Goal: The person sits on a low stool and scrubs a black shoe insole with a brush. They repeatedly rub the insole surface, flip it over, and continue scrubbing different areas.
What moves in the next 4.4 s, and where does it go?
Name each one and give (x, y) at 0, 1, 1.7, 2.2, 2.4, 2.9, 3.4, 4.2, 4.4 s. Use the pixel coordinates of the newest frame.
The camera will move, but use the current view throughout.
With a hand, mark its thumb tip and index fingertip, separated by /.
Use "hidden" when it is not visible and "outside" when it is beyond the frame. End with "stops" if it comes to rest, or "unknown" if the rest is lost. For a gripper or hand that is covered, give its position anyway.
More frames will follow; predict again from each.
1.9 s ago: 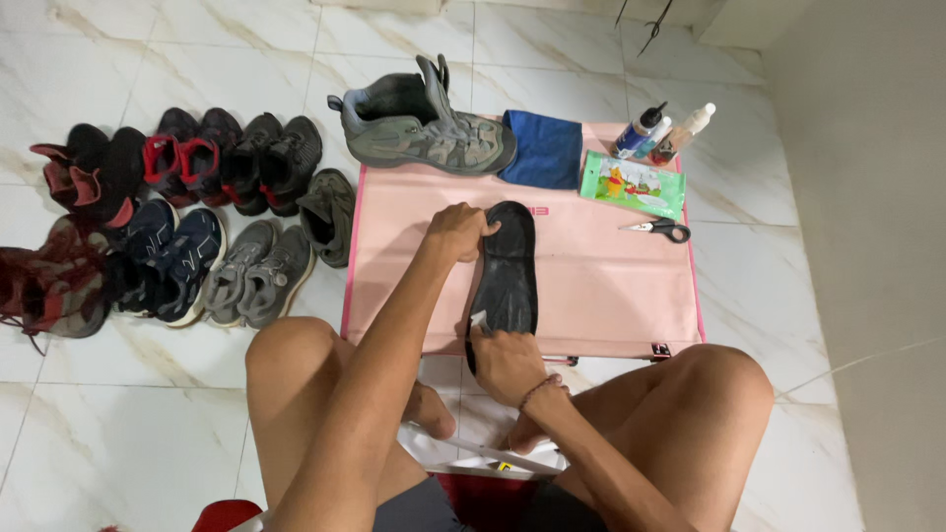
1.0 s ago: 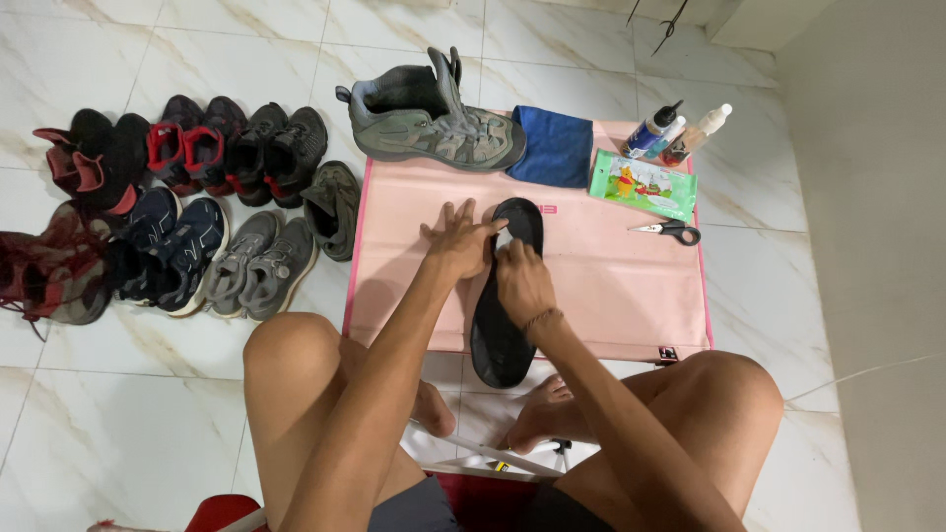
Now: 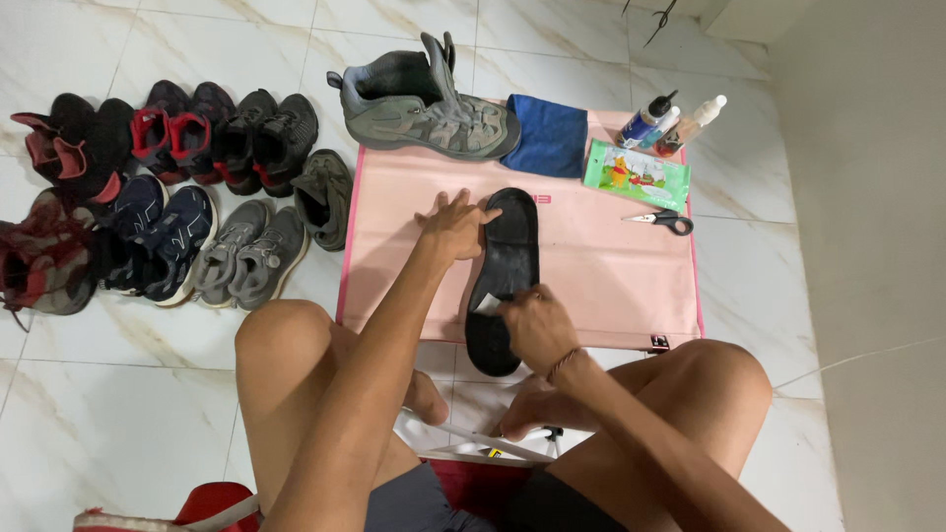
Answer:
black shoe sole: (504, 281) (507, 279) (542, 194) (554, 228) (561, 234) (571, 223) (583, 221) (582, 216) (593, 212)
folded piece of sandpaper: (491, 306) (565, 246) (603, 273) stops
left hand: (472, 246)/(495, 217) (490, 225)/(499, 207) (545, 145)/(524, 68) (548, 195)/(545, 115) (552, 203)/(552, 107) (566, 199)/(507, 123) (562, 211)/(564, 117) (561, 262)/(550, 145) (577, 280)/(557, 144)
right hand: (515, 319)/(503, 316) (578, 266)/(575, 262) (557, 166)/(545, 167) (585, 175)/(569, 201) (577, 180)/(566, 195) (561, 210)/(576, 195) (577, 203)/(590, 196) (582, 203)/(595, 198) (591, 198)/(603, 196)

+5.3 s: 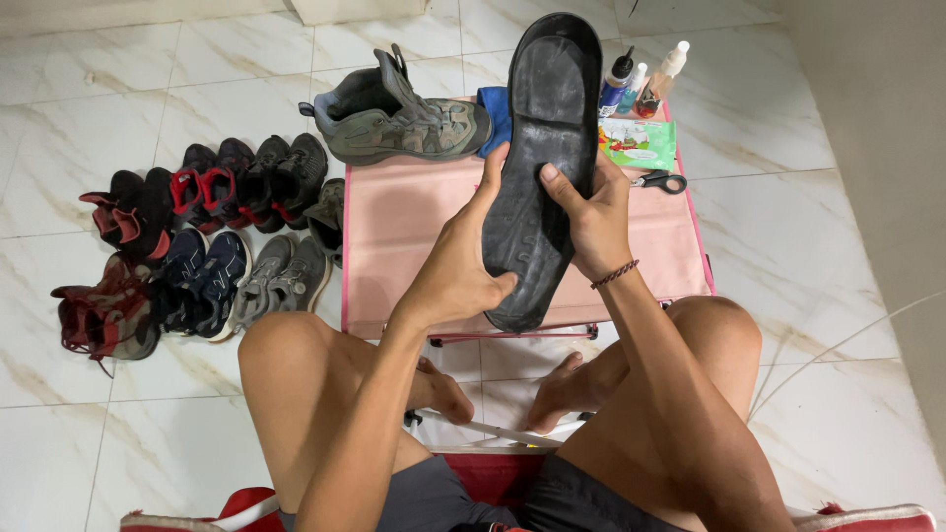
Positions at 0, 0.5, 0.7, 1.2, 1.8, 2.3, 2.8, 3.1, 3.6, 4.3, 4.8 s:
black shoe sole: (542, 173) (554, 168) (563, 162) (520, 176) (480, 191) (496, 173) (511, 176) (516, 170) (517, 162) (517, 177) (499, 236)
left hand: (516, 280)/(503, 142) (507, 226)/(503, 159) (496, 199)/(508, 165) (467, 168)/(472, 161) (471, 197)/(500, 201) (476, 139)/(400, 90) (445, 145)/(440, 94) (467, 180)/(451, 89) (472, 171)/(436, 102) (487, 217)/(483, 209) (474, 254)/(467, 245)
right hand: (538, 160)/(550, 156) (581, 145)/(578, 147) (597, 129)/(599, 113) (589, 145)/(606, 130) (515, 243)/(507, 166) (515, 221)/(494, 199) (541, 203)/(536, 201) (538, 199)/(536, 197) (525, 200)/(514, 196) (514, 186)/(515, 191) (550, 261)/(562, 231)

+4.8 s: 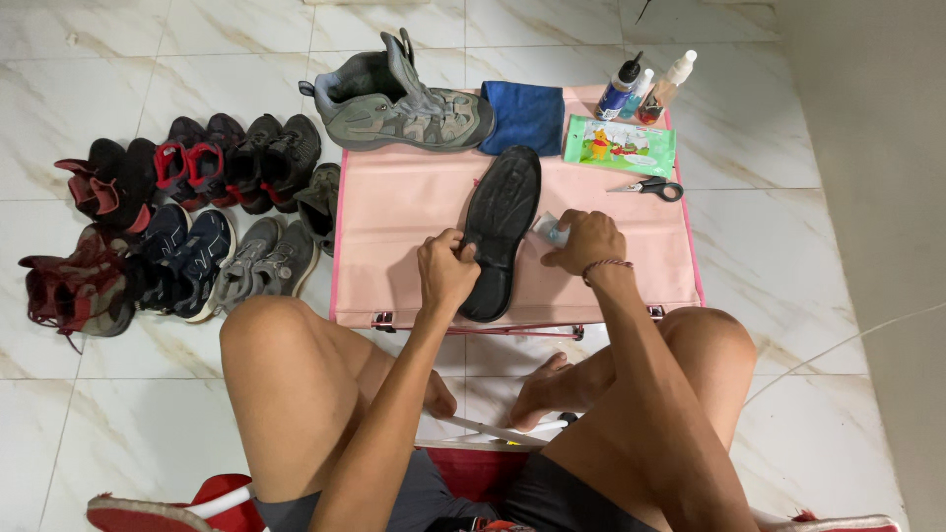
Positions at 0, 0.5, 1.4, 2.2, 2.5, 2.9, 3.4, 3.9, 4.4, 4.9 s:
folded piece of sandpaper: (551, 229) (486, 205) (480, 218) (482, 219) (480, 232) (483, 236) (486, 204) (482, 211) (481, 231) (485, 213)
left hand: (472, 248)/(465, 239) (477, 248)/(477, 244) (477, 249)/(468, 237) (468, 269)/(465, 243) (480, 268)/(468, 241) (472, 268)/(464, 246) (466, 270)/(465, 245) (461, 278)/(464, 250) stops
right hand: (547, 260)/(561, 231) (486, 218)/(489, 218) (479, 232)/(479, 235) (488, 229)/(491, 229) (487, 244)/(490, 249) (485, 249)/(486, 252) (486, 217)/(490, 216) (483, 222)/(486, 223) (481, 244)/(486, 245) (483, 226)/(488, 231)

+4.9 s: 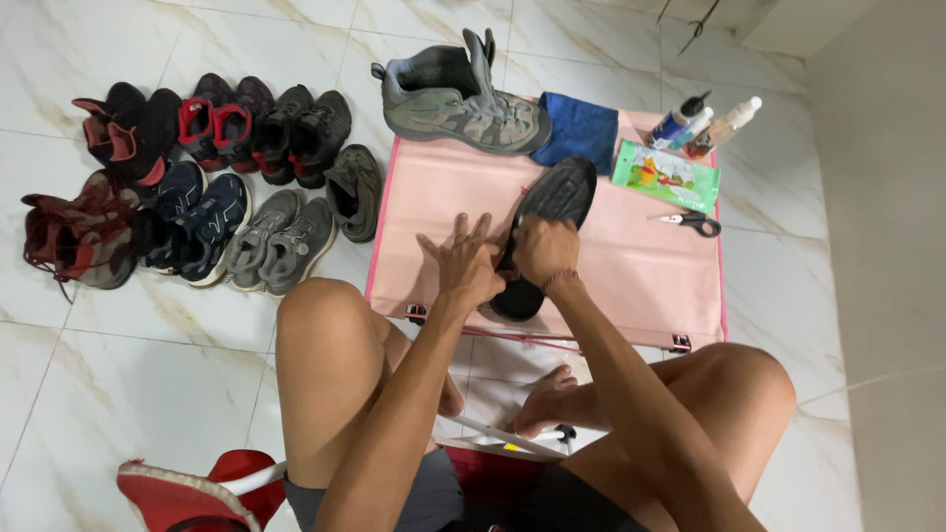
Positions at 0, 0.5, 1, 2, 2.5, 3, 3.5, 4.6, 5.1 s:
folded piece of sandpaper: (524, 221) (531, 205) (526, 204) (527, 212) (523, 228) (519, 232) (515, 253) (533, 195) (538, 184)
right hand: (521, 234)/(524, 240) (525, 216)/(530, 220) (519, 215)/(524, 220) (519, 221)/(527, 226) (519, 240)/(525, 244) (520, 243)/(524, 250) (512, 269)/(515, 275) (529, 207)/(529, 210) (536, 194)/(539, 202)

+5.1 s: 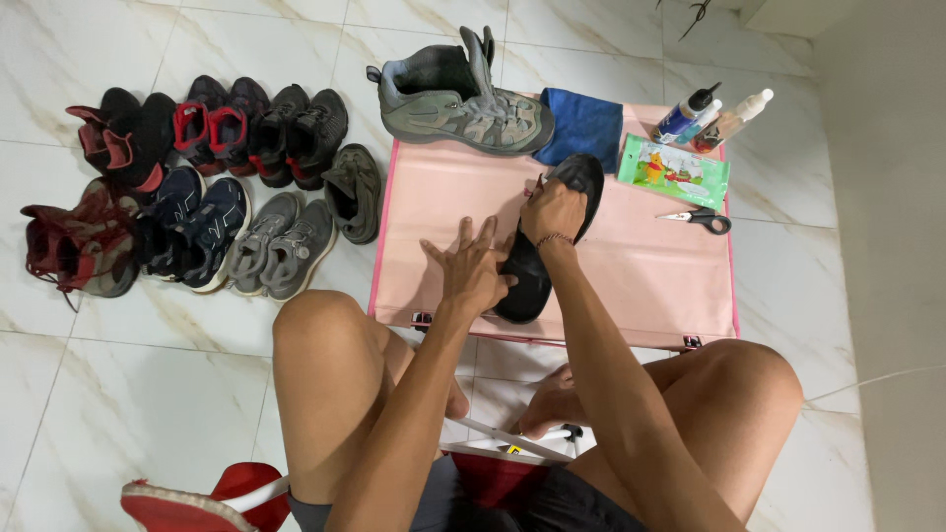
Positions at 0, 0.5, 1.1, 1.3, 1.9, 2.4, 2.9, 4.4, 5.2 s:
folded piece of sandpaper: (540, 182) (528, 201) (526, 207) (525, 209) (522, 214) hidden hidden hidden (524, 219)
right hand: (538, 192)/(541, 200) (526, 212)/(527, 220) (535, 220)/(534, 226) (559, 178)/(557, 185) (524, 226)/(526, 231) (527, 236)/(530, 243) (538, 212)/(546, 212) (559, 185)/(562, 188) (524, 236)/(524, 238)

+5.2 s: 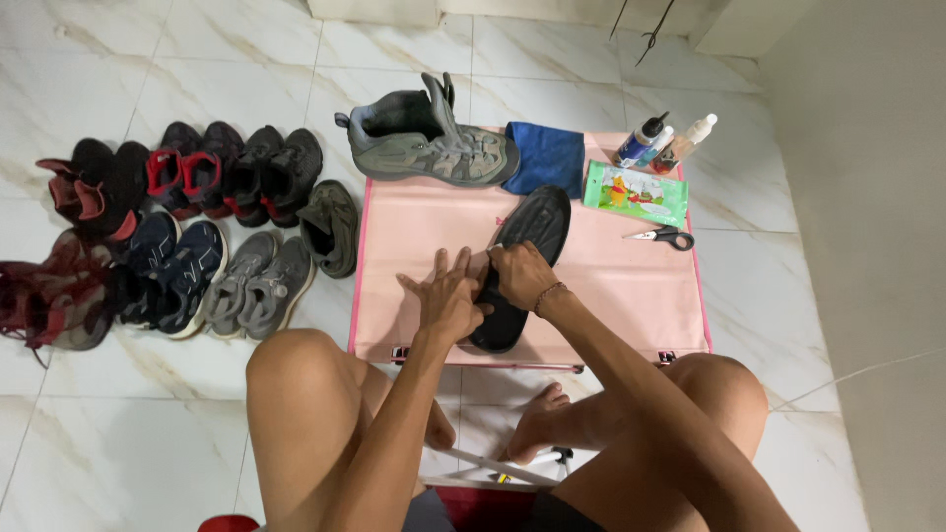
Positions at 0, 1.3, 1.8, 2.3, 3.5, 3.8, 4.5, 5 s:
folded piece of sandpaper: (497, 248) (550, 231) (570, 239) (568, 219) (495, 270) (517, 251) (498, 272) (538, 244)
left hand: (476, 310)/(482, 285) (495, 311)/(492, 275) (494, 309)/(490, 272) (482, 292)/(482, 268) (483, 268)/(484, 266) (481, 264)/(485, 263) (478, 265)/(481, 263) (479, 271)/(481, 269)
right hand: (498, 265)/(498, 266) (568, 220)/(562, 229) (593, 214)/(593, 220) (586, 223)/(591, 220) (498, 298)/(485, 281) (521, 272)/(506, 262) (512, 291)/(492, 285) (549, 261)/(530, 253)

